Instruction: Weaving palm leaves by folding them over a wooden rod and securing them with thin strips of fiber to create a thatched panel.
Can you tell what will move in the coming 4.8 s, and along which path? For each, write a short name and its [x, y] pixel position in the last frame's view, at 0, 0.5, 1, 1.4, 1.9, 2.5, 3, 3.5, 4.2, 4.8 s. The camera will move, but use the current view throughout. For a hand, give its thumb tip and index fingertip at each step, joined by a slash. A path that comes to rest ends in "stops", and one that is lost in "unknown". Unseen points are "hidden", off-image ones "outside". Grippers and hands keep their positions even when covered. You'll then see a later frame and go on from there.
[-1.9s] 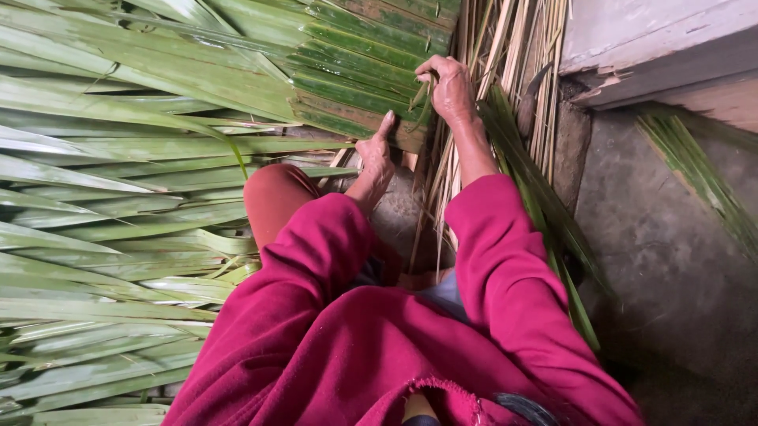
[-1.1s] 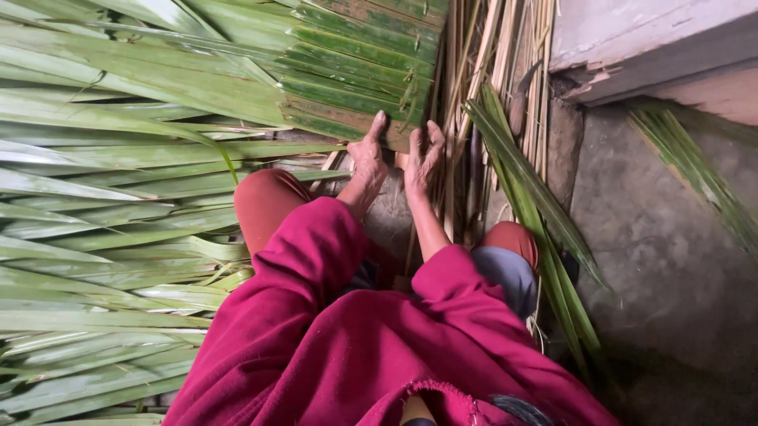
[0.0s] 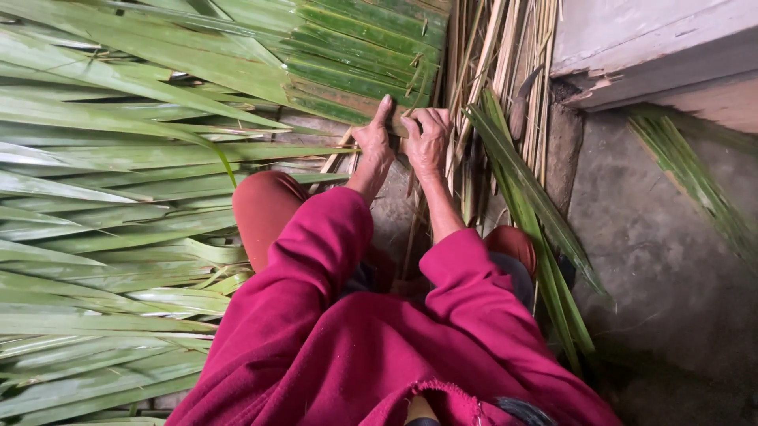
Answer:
stitched palm leaf thatch panel: [361, 59] [361, 60] [358, 60] [356, 61] [360, 64] [358, 67] [355, 70] [354, 74] stops
left hand: [395, 96]/[380, 110] [387, 149]/[376, 147] [379, 114]/[387, 79] [386, 129]/[386, 84] [391, 123]/[390, 85] [377, 121]/[392, 86] [369, 117]/[394, 86] [364, 118]/[393, 89] [368, 119]/[393, 88] [371, 123]/[392, 90]
right hand: [398, 115]/[405, 121] [394, 124]/[396, 122] [394, 121]/[397, 124] [382, 139]/[393, 108] [389, 140]/[392, 134] [388, 132]/[388, 128] [388, 134]/[389, 134] [387, 137]/[395, 143] [387, 147]/[395, 152] [386, 151]/[396, 160]

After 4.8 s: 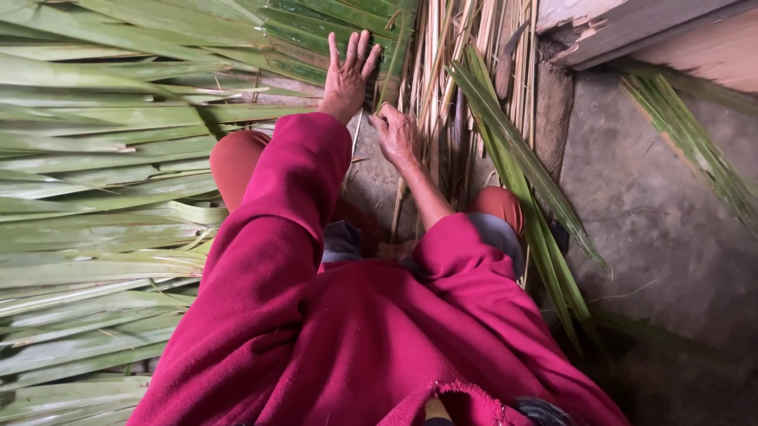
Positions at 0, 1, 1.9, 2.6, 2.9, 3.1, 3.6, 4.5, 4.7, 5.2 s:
stitched palm leaf thatch panel: [334, 32] [333, 26] [312, 63] stops
long green palm leaf: [522, 159] [528, 158] [508, 111] [491, 102] [490, 110] [492, 120] [479, 130] [438, 147] [436, 139] [443, 116]
long pointed green palm leaf: [516, 189] [517, 139] [548, 104] [542, 188] [539, 190] [533, 191] [526, 187] [477, 169] [481, 165] [491, 169]
left hand: [354, 84]/[378, 46] [349, 75]/[376, 37] [392, 75]/[379, 39] [455, 104]/[454, 101] [448, 108]/[448, 103] [445, 109]/[444, 105] [423, 111]/[422, 115] [366, 130]/[361, 140] [366, 121]/[361, 129] [429, 131]/[435, 147]
right hand: [372, 115]/[383, 125] [506, 146]/[516, 124] [530, 119]/[553, 123] [495, 98]/[501, 76] [480, 94]/[488, 73] [469, 96]/[478, 76] [440, 109]/[450, 92] [421, 139]/[421, 122] [424, 131]/[421, 113] [430, 117]/[425, 97]

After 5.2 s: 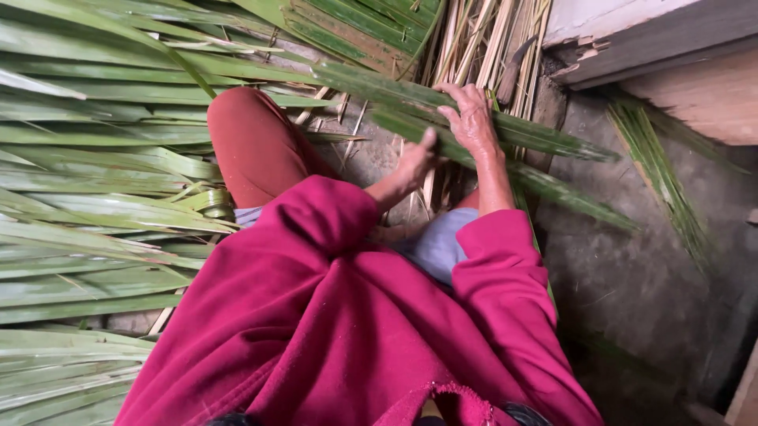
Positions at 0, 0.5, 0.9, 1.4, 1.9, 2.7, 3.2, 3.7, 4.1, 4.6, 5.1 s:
long green palm leaf: [456, 110] [426, 107] [430, 111] [431, 111] [429, 110] [421, 102] [415, 99] [405, 92] [390, 75] [375, 66] [365, 80]
long pointed green palm leaf: [503, 168] [535, 184] stops
left hand: [436, 124]/[437, 142] [401, 105]/[391, 100] [392, 97]/[387, 99] [393, 92]/[388, 95] [395, 89]/[392, 94] [395, 84]/[392, 94] [397, 80]/[391, 98] [404, 78]/[400, 89] [415, 77]/[402, 94] [371, 37]/[332, 58] [337, 52]/[333, 73]
right hand: [440, 110]/[439, 88] [416, 104]/[415, 83] [414, 100]/[418, 82] [415, 96]/[421, 82] [414, 97]/[429, 95] [414, 92]/[429, 92] [408, 86]/[429, 91] [413, 84]/[420, 90] [417, 75]/[426, 80] [424, 78]/[421, 77] [418, 93]/[426, 86]

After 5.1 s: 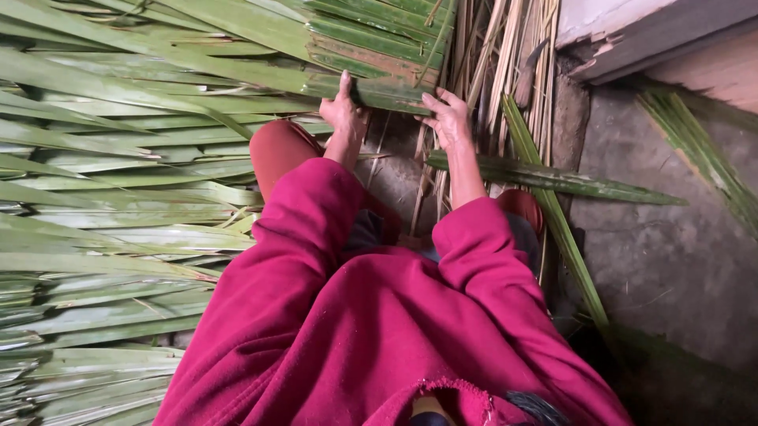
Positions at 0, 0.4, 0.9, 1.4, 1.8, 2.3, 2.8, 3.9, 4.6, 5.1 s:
thin fiber stitching strip: [439, 35] [439, 35] [439, 35] [439, 35] [451, 49] [456, 48] [443, 31] stops
long green palm leaf: [373, 93] [366, 110] [367, 119] [365, 116] [366, 120] [365, 119] [366, 120] [366, 94] [361, 93] [355, 76]
left hand: [342, 72]/[342, 92] [337, 94]/[341, 110] [336, 106]/[331, 125] [335, 102]/[330, 119] [336, 107]/[336, 122] [333, 107]/[335, 121] [333, 108]/[336, 122] [348, 78]/[337, 98] [384, 95]/[364, 113] [388, 75]/[370, 94]
right hand: [426, 97]/[434, 88] [418, 133]/[426, 98] [417, 132]/[423, 101] [417, 132]/[425, 101] [408, 99]/[428, 81] [421, 98]/[434, 80] [444, 115]/[450, 78] [422, 122]/[432, 89] [428, 114]/[439, 79] [423, 66]/[429, 71]

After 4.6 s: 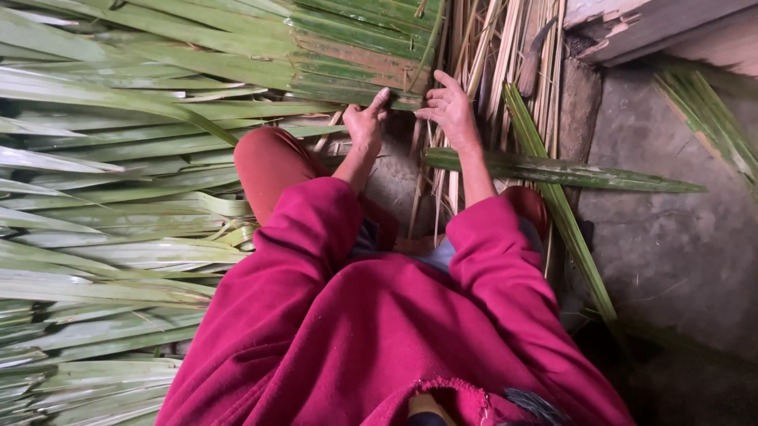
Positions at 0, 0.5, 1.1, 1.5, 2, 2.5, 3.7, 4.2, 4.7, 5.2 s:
thin fiber stitching strip: [432, 38] [432, 38] [432, 38] [432, 38] [432, 38] [432, 38] [437, 53] [413, 69] [410, 67] [405, 70]
long green palm leaf: [358, 91] [350, 74] [348, 73] [351, 72] stops
left hand: [381, 93]/[362, 111] [383, 72]/[366, 92] [380, 65]/[382, 75] [382, 68]/[371, 84] [394, 67]/[396, 73] [395, 66]/[395, 71] [398, 66]/[400, 73] [401, 70]/[400, 72] [402, 71]/[401, 75] [402, 72]/[402, 88]
right hand: [426, 110]/[437, 74] [418, 61]/[425, 66] [413, 68]/[416, 58] [417, 67]/[418, 58] [417, 65]/[422, 61] [418, 64]/[426, 59] [431, 49]/[429, 47] [421, 62]/[421, 64] [419, 64]/[419, 72] [416, 63]/[420, 52]

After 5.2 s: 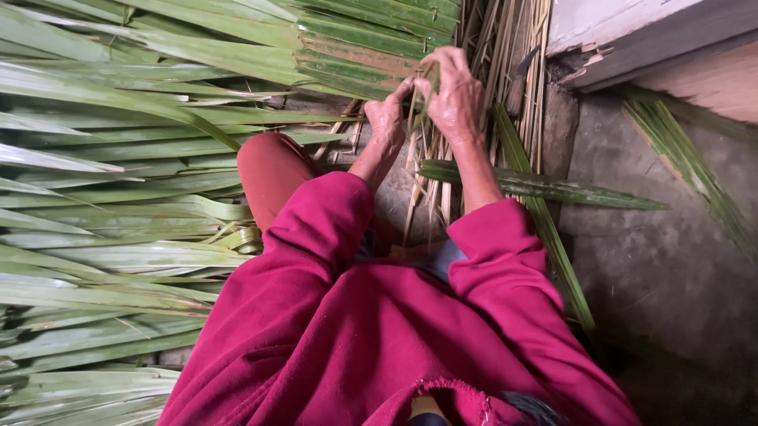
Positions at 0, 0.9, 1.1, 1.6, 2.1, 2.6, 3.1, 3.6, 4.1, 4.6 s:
stitched palm leaf thatch panel: [377, 41] [378, 43] [376, 42] [383, 48] [375, 62] [371, 71] stops
thin fiber stitching strip: [431, 77] [427, 109] [418, 130] [423, 146] [413, 170] [399, 227] [398, 244] [473, 132] [440, 99] [454, 139]
long green palm leaf: [361, 80] [364, 80] [363, 77] [369, 85] [363, 91] stops
left hand: [407, 83]/[406, 98] [411, 80]/[410, 87] [411, 73]/[408, 86] [412, 88]/[413, 86] [404, 91]/[404, 91] [402, 95]/[402, 97] stops
right hand: [422, 74]/[427, 65] [425, 105]/[426, 92] [403, 139]/[408, 143] [423, 150]/[424, 149] [410, 181]/[414, 183] [402, 248]/[407, 247] [404, 266]/[410, 268] [488, 75]/[476, 66] [438, 96]/[436, 94] [431, 96]/[432, 90]

